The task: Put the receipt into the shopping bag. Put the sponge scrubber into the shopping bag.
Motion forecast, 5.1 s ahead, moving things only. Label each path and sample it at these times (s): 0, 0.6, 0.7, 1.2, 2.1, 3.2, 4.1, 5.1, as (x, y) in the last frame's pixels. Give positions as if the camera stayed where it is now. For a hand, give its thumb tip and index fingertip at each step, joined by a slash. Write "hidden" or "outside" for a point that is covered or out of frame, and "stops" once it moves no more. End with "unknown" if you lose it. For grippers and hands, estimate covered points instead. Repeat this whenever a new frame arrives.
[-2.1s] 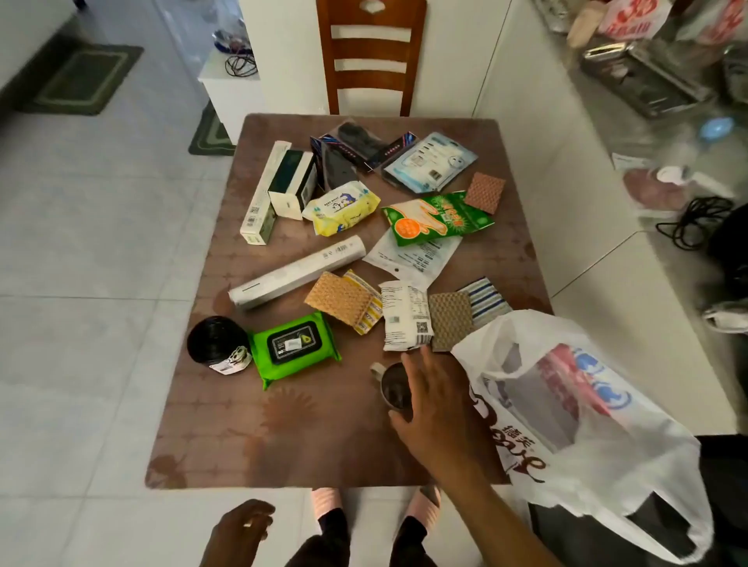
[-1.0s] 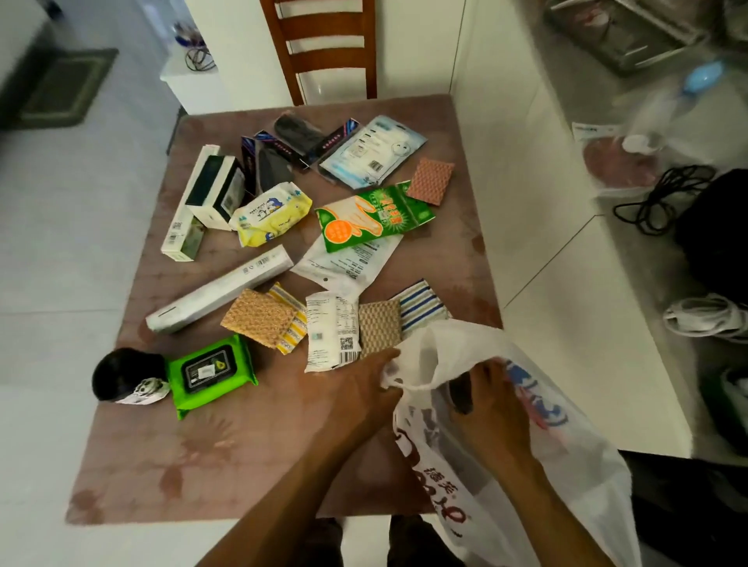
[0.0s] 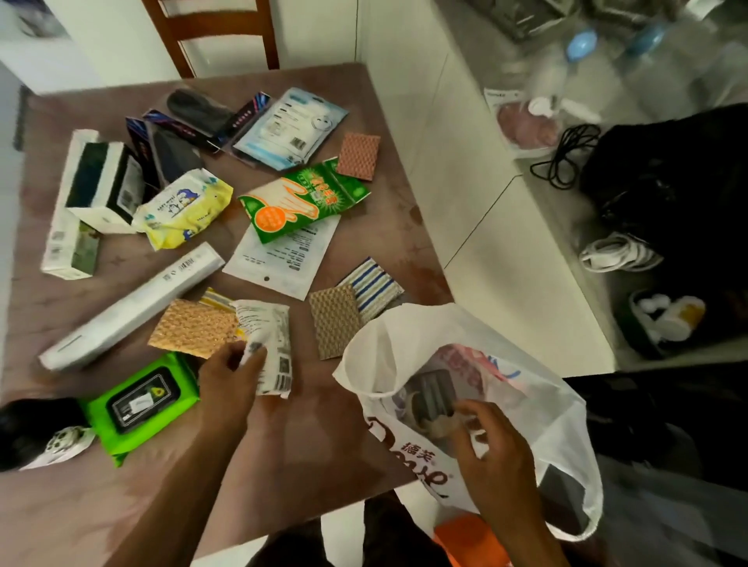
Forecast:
white Dove plastic shopping bag: (462, 409) (457, 413) (456, 409) (479, 412) (412, 383) (466, 409) (470, 408) (435, 370)
small white printed packet: (264, 346) (547, 396) (513, 393) (417, 360) (418, 363) hidden hidden hidden
olive-brown sponge scrubber: (335, 320) (335, 320) (335, 320) (335, 320) (303, 301) (423, 339) stops
blue-striped sponge scrubber: (372, 288) (372, 288) (372, 288) (372, 288) (350, 253) (409, 374) stops
greyish-mauve sponge scrubber: hidden hidden hidden hidden hidden hidden (446, 246) (435, 402)
left hand: (263, 352)/(263, 348) (410, 399)/(420, 360) (385, 393)/(407, 339) (395, 368)/(406, 341) (304, 308)/(292, 308) (368, 365)/(359, 341) (375, 342)/(373, 344) (349, 228)/(366, 183)
right hand: (448, 419)/(451, 410) (520, 414)/(535, 393) (510, 418)/(520, 391) (422, 393)/(424, 384) (357, 260)/(366, 251) (480, 408)/(503, 390) (451, 224)/(461, 218) (517, 334)/(508, 345)

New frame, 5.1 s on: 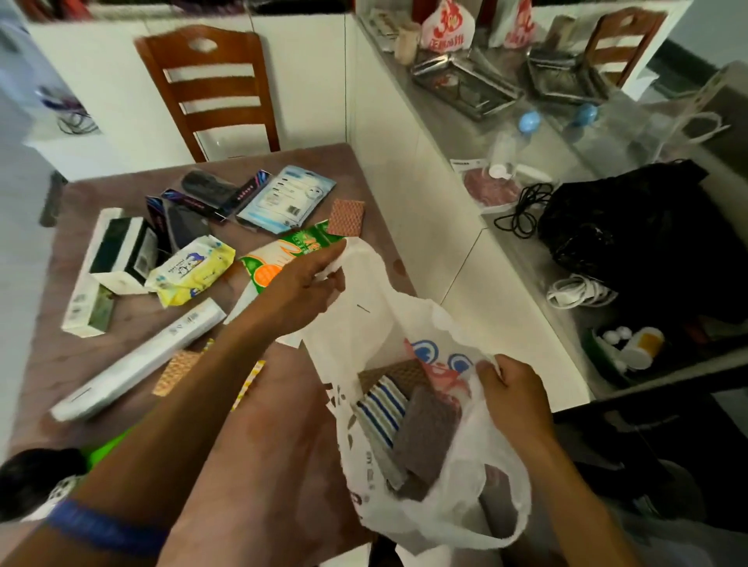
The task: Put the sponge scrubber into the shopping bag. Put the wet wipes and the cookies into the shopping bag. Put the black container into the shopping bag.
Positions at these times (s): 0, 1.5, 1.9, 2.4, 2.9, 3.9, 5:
white Dove plastic shopping bag: (415, 403) (408, 414) (408, 414) (412, 420) (415, 417) (431, 433) (449, 428)
orange woven sponge scrubber: (176, 372) (192, 387) (355, 329) (360, 395) stops
yellow-striped sponge scrubber: (249, 381) (228, 376) (418, 335) (423, 416) stops
green wet wipes pack: (105, 450) (145, 451) (165, 462) (242, 384) (465, 413) (429, 481) (429, 481)
black roll with panda label: (41, 483) (41, 483) (41, 483) (41, 483) (41, 483) (41, 483) (165, 393)
left hand: (329, 278)/(342, 241) (166, 463)/(141, 438) (205, 455)/(186, 438) (273, 406)/(253, 358) (469, 421)/(456, 378) (343, 373)/(349, 352) (44, 434)/(47, 348)
right hand: (481, 363)/(476, 376) (180, 401)/(214, 386) (369, 345)/(375, 339) (435, 405)/(425, 377) (549, 445)/(547, 413) (379, 370)/(395, 336) (105, 413)/(147, 353)

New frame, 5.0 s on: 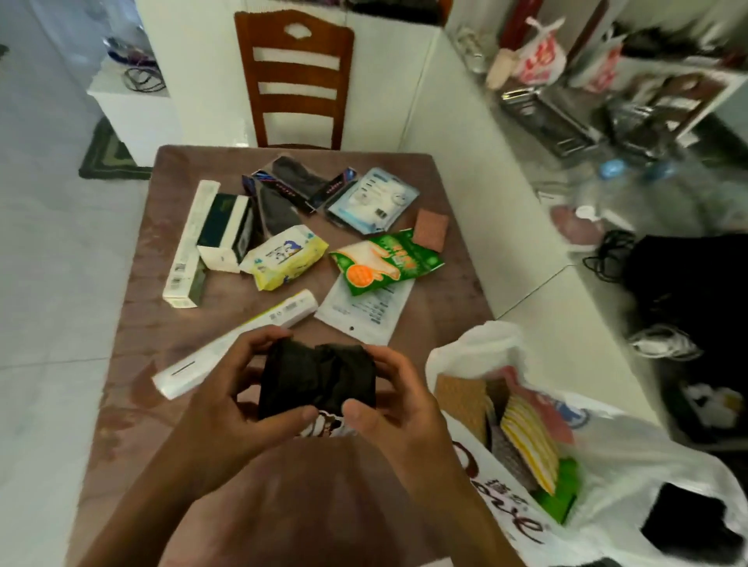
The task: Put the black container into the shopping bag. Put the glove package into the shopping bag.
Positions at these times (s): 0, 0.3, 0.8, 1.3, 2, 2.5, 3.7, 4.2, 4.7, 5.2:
white Dove plastic shopping bag: (567, 456) (567, 456) (565, 453) (539, 448) (518, 424) (518, 424) (518, 424) (459, 434) (469, 445) (485, 450)
black roll with panda label: (318, 386) (519, 418) (524, 387) (524, 378) hidden hidden hidden (579, 382) stops
green disposable glove package: (386, 261) (386, 261) (386, 261) (386, 261) (386, 261) (388, 260) (487, 389) outside (588, 434) (549, 458)
flat white plastic pouch: (366, 309) (366, 309) (366, 309) (366, 309) (366, 309) (375, 315) hidden hidden (684, 392) (601, 393)
left hand: (316, 424)/(297, 335) (511, 407)/(488, 329) (516, 312)/(526, 326) (527, 336)/(535, 328) (325, 340)/(324, 322) (362, 269)/(352, 276) (477, 350)/(467, 315) (632, 527)/(601, 474) (557, 452)/(547, 434) (542, 386)/(543, 326)
right hand: (337, 407)/(357, 351) (574, 422)/(573, 389) (549, 402)/(567, 374) (555, 396)/(558, 379) (368, 342)/(374, 322) (387, 323)/(401, 326) (506, 385)/(514, 355) outside (632, 430)/(647, 435) (579, 464)/(567, 435)

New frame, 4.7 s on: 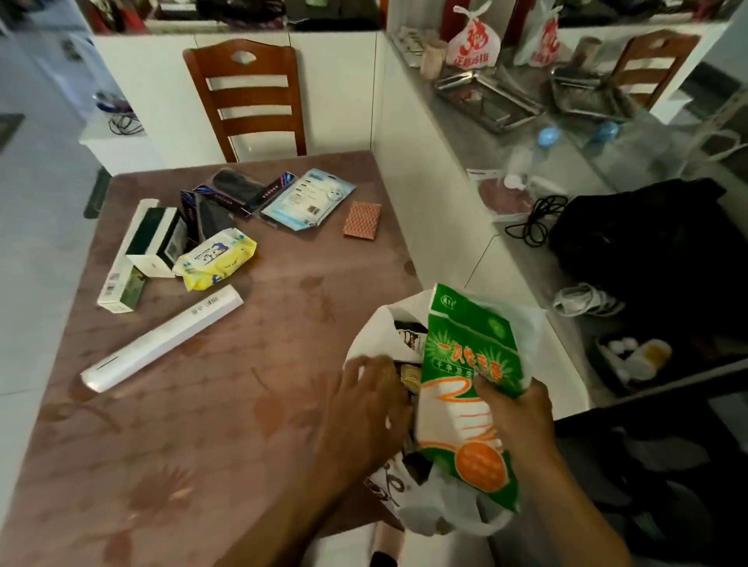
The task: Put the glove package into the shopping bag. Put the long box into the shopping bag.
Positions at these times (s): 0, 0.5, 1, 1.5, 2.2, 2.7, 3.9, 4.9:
white Dove plastic shopping bag: (415, 427) (417, 427) (422, 417) (399, 351) (377, 350) (377, 350) (386, 360) (375, 329)
green disposable glove package: (470, 392) (439, 422) (359, 270) stops
flat white plastic pouch: (526, 333) (459, 345) hidden hidden hidden hidden hidden hidden
long white and lime box: (161, 338) (161, 338) (161, 338) (161, 338) (161, 338) (163, 340) (457, 250) (388, 326)
left hand: (402, 403)/(401, 388) (384, 340)/(383, 283) (356, 344)/(351, 283) (318, 291)/(303, 208) (203, 341)/(203, 313) (161, 362)/(153, 331) (353, 313)/(358, 268) (319, 259)/(317, 243)
right hand: (478, 376)/(484, 378) (428, 414)/(417, 387) (472, 406)/(507, 404) (475, 327)/(466, 336) (225, 306)/(242, 267) (181, 366)/(202, 338) (430, 272)/(448, 242) (363, 232)/(367, 236)

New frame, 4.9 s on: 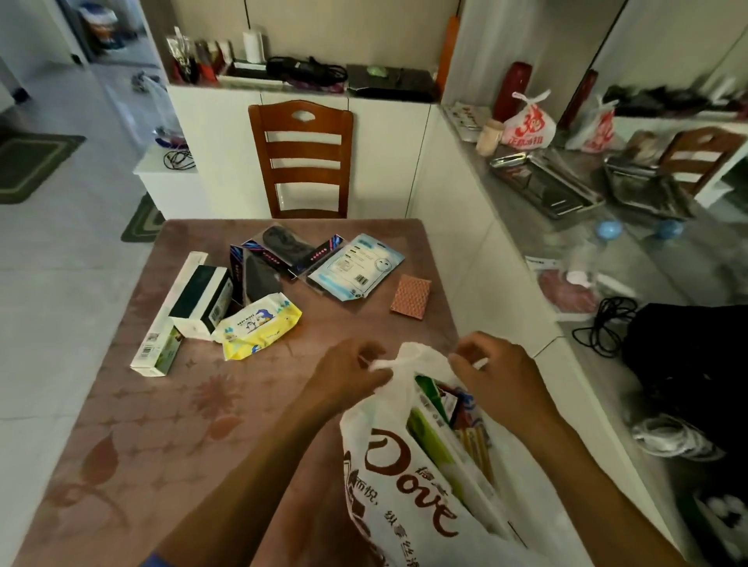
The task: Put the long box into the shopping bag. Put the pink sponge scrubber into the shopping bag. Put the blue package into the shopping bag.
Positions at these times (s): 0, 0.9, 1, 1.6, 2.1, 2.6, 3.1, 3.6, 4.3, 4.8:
white Dove plastic shopping bag: (450, 468) (451, 400) (451, 400) (440, 481) (435, 471) (435, 471) (435, 471) (435, 471) (416, 460) (428, 425)
pink sponge scrubber: (410, 296) (422, 300) (451, 313) (442, 450) (430, 446) (430, 446) (430, 446) (430, 446) hidden hidden
light blue glove package: (355, 267) (355, 267) (355, 267) (355, 267) (355, 267) (361, 267) (400, 282) (506, 336) (466, 465) (447, 457)
left hand: (390, 370)/(386, 348) (397, 320)/(412, 328) (409, 349)/(420, 341) (410, 355)/(404, 365) (362, 341)/(346, 322) (344, 384)/(328, 335) (371, 311)/(342, 278) (451, 323)/(458, 311) (387, 333)/(392, 348) (340, 380)/(340, 347)
right hand: (450, 356)/(453, 359) (427, 308)/(430, 306) (454, 320)/(453, 314) (472, 442)/(474, 429) (406, 291)/(406, 288) (363, 300)/(358, 294) (430, 234)/(427, 231) (529, 351)/(526, 331) (460, 502)/(459, 477) (393, 341)/(390, 347)

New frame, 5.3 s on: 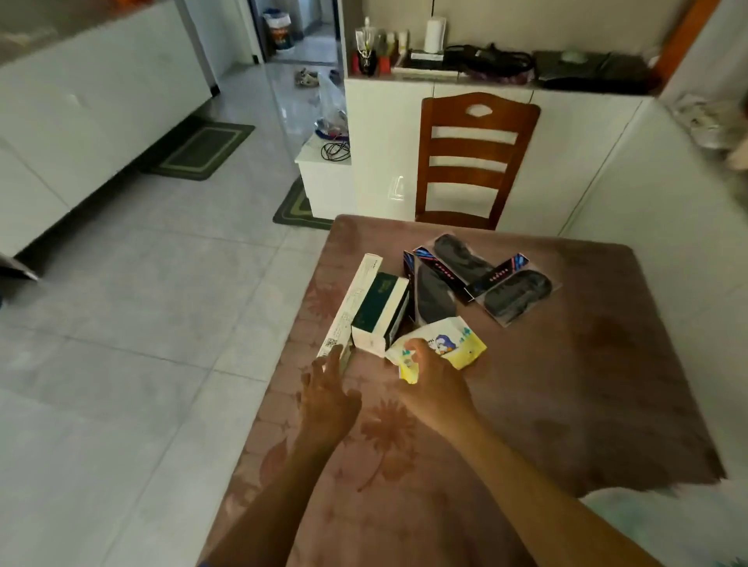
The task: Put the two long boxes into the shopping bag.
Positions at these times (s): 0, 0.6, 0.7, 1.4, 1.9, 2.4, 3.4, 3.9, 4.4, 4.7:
white Dove plastic shopping bag: (666, 526) (666, 526) (666, 526) (666, 526) (666, 526) (666, 526) outside outside outside outside
dark green and white box: (381, 312) (370, 318) (366, 335) hidden outside outside outside stops
long pale green cartoon box: (349, 313) (338, 309) (323, 325) outside outside hidden hidden hidden hidden hidden
left hand: (353, 390)/(344, 345) (338, 360)/(322, 342) (331, 371)/(311, 358) outside outside outside outside outside (720, 491)/outside (729, 524)/outside
right hand: (389, 372)/(398, 339) (351, 336)/(381, 313) (363, 343)/(392, 322) unknown

